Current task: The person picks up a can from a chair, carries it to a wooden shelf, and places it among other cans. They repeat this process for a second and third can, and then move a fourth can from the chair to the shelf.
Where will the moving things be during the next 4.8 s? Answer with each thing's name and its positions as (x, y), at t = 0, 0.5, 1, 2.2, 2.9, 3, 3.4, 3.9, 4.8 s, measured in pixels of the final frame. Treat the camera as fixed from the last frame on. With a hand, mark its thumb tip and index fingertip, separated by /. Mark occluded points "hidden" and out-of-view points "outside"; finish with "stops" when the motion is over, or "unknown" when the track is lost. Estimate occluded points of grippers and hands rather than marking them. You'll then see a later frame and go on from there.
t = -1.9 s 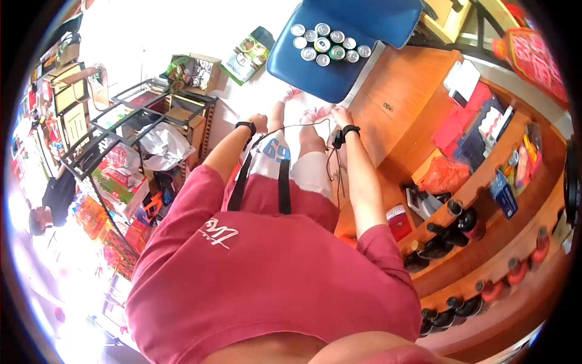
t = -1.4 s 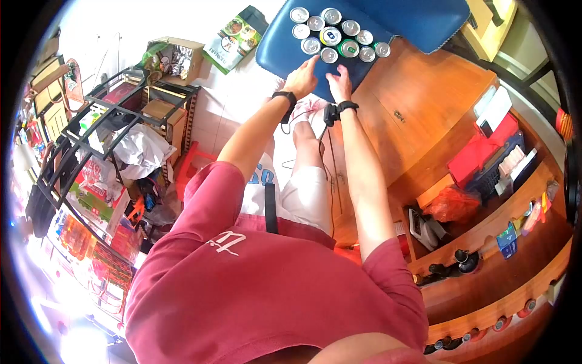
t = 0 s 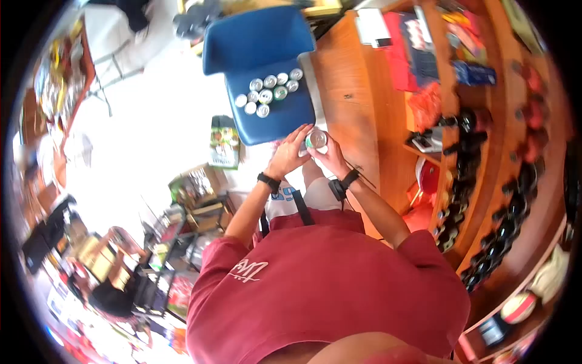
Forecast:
slim green and white can: (316, 140) (382, 206) (383, 301) (376, 332) (367, 342) (364, 345) (356, 349) (367, 350) (397, 351)
left hand: (310, 153)/(309, 125) (375, 209)/(397, 178) (374, 296)/(396, 290) (366, 327)/(372, 327) (359, 334)/(364, 335) (358, 338)/(362, 340) (351, 342)/(355, 344) (361, 344)/(367, 345) (395, 346)/(396, 345)
right hand: (309, 149)/(315, 133) (367, 212)/(388, 196) (379, 302)/(389, 298) (375, 330)/(377, 331) (367, 341)/(368, 342) (364, 343)/(365, 344) (356, 346)/(356, 347) (367, 347)/(367, 348) (397, 349)/(398, 351)

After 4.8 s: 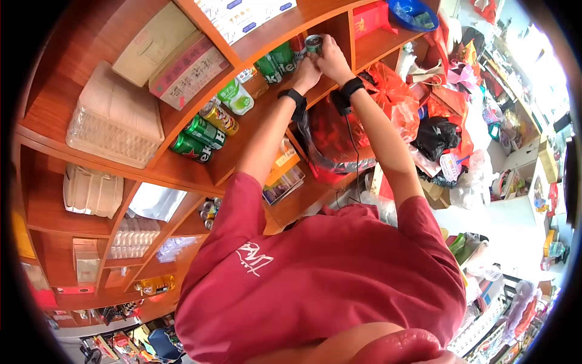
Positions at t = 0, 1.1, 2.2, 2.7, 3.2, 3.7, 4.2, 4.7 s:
slim green and white can: (314, 45) (313, 42) (297, 66) hidden hidden hidden hidden hidden
left hand: (323, 62)/(319, 60) (318, 59)/(313, 64) (276, 290)/(279, 292) (282, 316)/(284, 314) (266, 338)/(269, 337) (226, 340)/(232, 339) (204, 359)/(206, 358) outside
right hand: (310, 51)/(320, 37) (318, 54)/(319, 52) (269, 237)/(272, 236) (270, 265)/(273, 262) (240, 295)/(243, 291) (217, 302)/(219, 298) (196, 320)/(198, 316) (187, 336)/(188, 334)

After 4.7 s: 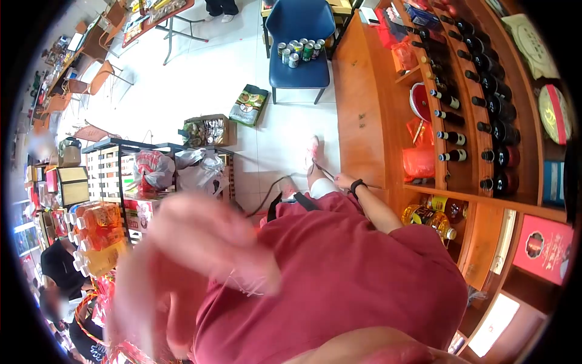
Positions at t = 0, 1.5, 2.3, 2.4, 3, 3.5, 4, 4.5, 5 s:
white can with red and black print: (294, 60) (294, 60) (294, 60) (294, 60) (293, 60) (302, 40) outside (408, 89) (388, 274)
left hand: (196, 340)/(130, 308) (280, 92)/(278, 97) (286, 64)/(282, 62) (288, 64)/(285, 62) (291, 64)/(289, 66) (299, 47)/(293, 37) (336, 3)/outside (398, 101)/(421, 87) (369, 271)/(398, 278)
right hand: (334, 183)/(335, 181) (327, 88)/(328, 91) (297, 62)/(302, 61) (295, 62)/(300, 60) (292, 59)/(296, 55) (299, 44)/(304, 41) (329, 1)/outside (394, 83)/(419, 93) (382, 261)/(389, 282)

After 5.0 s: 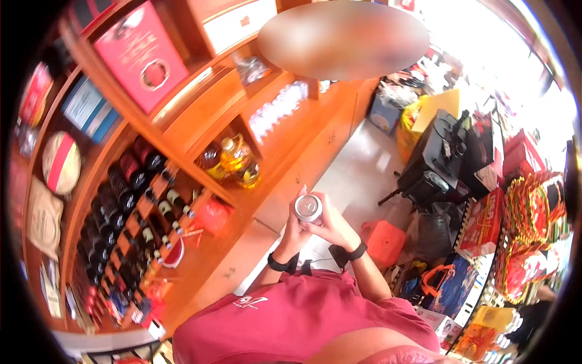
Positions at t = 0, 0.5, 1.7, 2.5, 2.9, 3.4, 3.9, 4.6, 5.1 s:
white can with red and black print: (308, 209) (330, 105) (384, 50) (356, 14) (347, 16) (347, 15) (350, 15) hidden hidden
left hand: (321, 222)/(302, 192) (337, 119)/(326, 100) (385, 60)/(380, 53) (356, 20)/(351, 18) (348, 23)/(345, 23) (347, 24)/(344, 24) (361, 35)/(360, 35) (379, 142)/(380, 146) (387, 159)/(387, 161)
right hand: (306, 225)/(312, 195) (324, 118)/(334, 101) (382, 51)/(384, 49) (355, 16)/(355, 13) (347, 17)/(348, 15) (346, 18)/(346, 14) (355, 21)/(356, 19) (383, 102)/(385, 104) (377, 131)/(376, 128)

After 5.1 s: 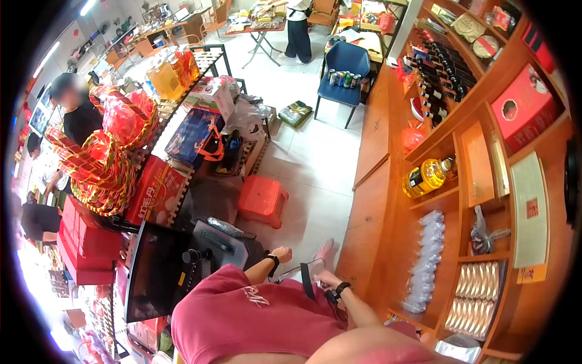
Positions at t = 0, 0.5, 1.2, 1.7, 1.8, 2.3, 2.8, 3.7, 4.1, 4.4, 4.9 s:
slim green and white can: hidden hidden hidden hidden hidden (334, 78) (334, 78) (334, 78) (334, 76) (336, 73) (361, 47)
left hand: (290, 254)/(288, 255) (301, 186)/(299, 187) (374, 16)/(379, 3) outside outside (315, 100)/(311, 103) (331, 85)/(327, 89) (332, 78)/(329, 77) (331, 77)/(330, 77) (334, 75)/(332, 75) (356, 51)/(358, 49)
right hand: (314, 277)/(317, 280) (357, 175)/(357, 170) (417, 31)/(425, 13) outside (376, 9)/(376, 4) (364, 107)/(366, 109) (358, 100)/(359, 104) (332, 80)/(334, 82) (331, 76)/(335, 78) (334, 73)/(336, 75) (357, 45)/(361, 48)

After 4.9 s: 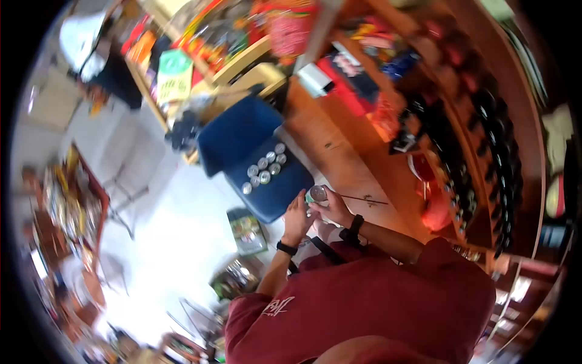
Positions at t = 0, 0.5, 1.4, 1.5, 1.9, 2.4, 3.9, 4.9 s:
slim green and white can: (317, 195) (427, 250) (454, 320) (461, 320) (465, 323) (463, 342) (481, 331) (493, 317)
left hand: (315, 210)/(304, 191) (421, 256)/(426, 244) (444, 321)/(447, 319) (451, 321)/(454, 319) (457, 324)/(459, 323) (456, 342)/(460, 341) (477, 331)/(480, 328) (487, 318)/(488, 316)
right hand: (312, 205)/(315, 193) (421, 256)/(438, 244) (457, 319)/(458, 320) (463, 318)/(465, 319) (468, 322)/(469, 323) (464, 341)/(465, 342) (480, 330)/(482, 329) (493, 316)/(494, 315)

